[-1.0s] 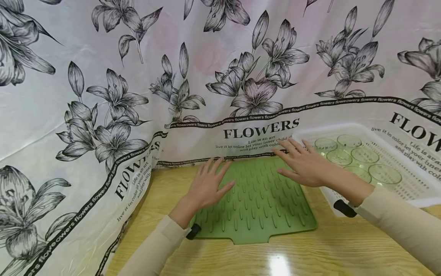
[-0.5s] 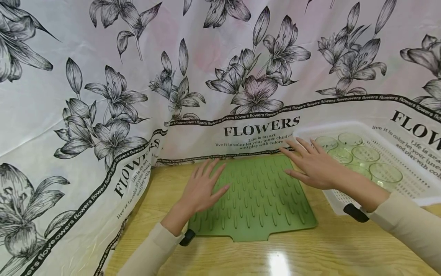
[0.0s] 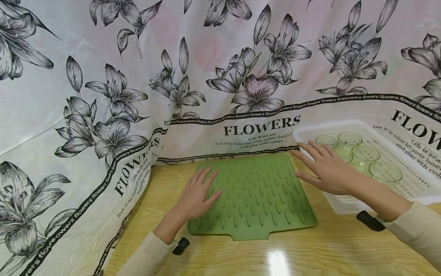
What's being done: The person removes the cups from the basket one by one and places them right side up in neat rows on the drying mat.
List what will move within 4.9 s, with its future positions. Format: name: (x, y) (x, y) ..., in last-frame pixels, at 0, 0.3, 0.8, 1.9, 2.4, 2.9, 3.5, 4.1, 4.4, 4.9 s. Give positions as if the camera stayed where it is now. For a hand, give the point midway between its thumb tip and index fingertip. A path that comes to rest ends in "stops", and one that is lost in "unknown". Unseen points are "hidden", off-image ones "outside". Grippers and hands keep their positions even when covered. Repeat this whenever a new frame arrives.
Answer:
left hand: (224, 179) (218, 182) (212, 190) (203, 205) (203, 207) (204, 209) stops
right hand: (296, 162) (304, 163) (314, 166) (340, 166) (346, 166) (350, 166) (351, 166) (351, 168) (350, 171) (351, 174)

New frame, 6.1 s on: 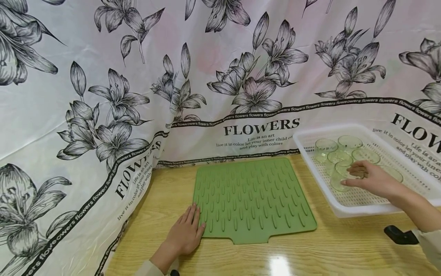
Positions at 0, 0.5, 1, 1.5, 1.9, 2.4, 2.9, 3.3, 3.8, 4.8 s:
clear green glass cup: (344, 176) (344, 172) (345, 169) (344, 165) (343, 162) (342, 160) (341, 156) (338, 153) (330, 150) (311, 145)
right hand: (347, 172) (347, 167) (348, 163) (346, 159) (344, 156) (344, 154) (344, 149) (340, 147) (331, 145) (312, 138)

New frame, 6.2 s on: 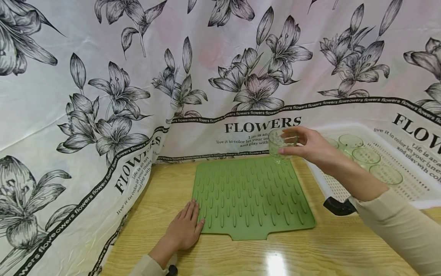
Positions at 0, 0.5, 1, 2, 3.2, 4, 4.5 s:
clear green glass cup: (280, 146) (274, 148) (266, 150) (249, 153) (228, 161) (219, 167) (220, 169)
right hand: (283, 141) (276, 143) (268, 145) (251, 149) (229, 157) (221, 164) (222, 165)

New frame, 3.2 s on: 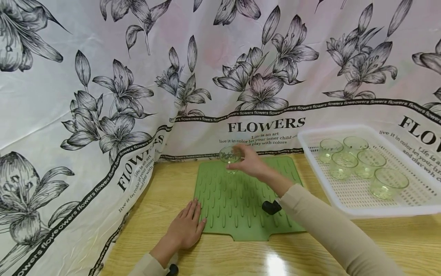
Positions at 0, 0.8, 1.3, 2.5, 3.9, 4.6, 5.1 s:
clear green glass cup: (231, 161) (222, 167) (222, 169) (223, 172) stops
right hand: (232, 157) (224, 164) (225, 165) (225, 167) (234, 168) (246, 170) (252, 175)

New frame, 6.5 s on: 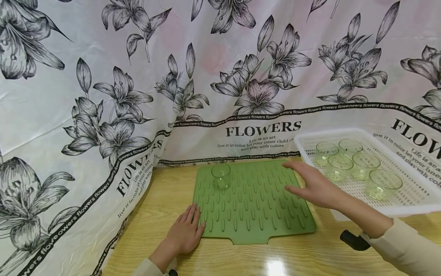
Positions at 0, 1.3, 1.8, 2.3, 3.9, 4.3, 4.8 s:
right hand: (286, 175) (334, 168) (360, 163) (381, 167) unknown

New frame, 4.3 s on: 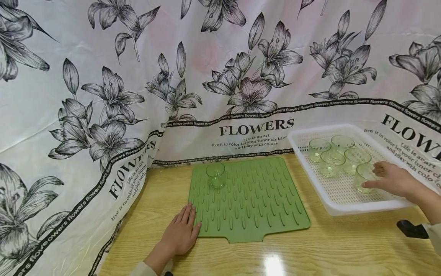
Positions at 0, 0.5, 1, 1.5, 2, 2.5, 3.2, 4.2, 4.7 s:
clear green glass cup: (367, 178) (367, 177) (370, 172) (370, 168) (366, 166) (362, 162) (356, 161) (344, 159) (339, 158)
right hand: (369, 173) (368, 171) (372, 166) (370, 162) (366, 159) (365, 155) (356, 155) (345, 154) (341, 152)

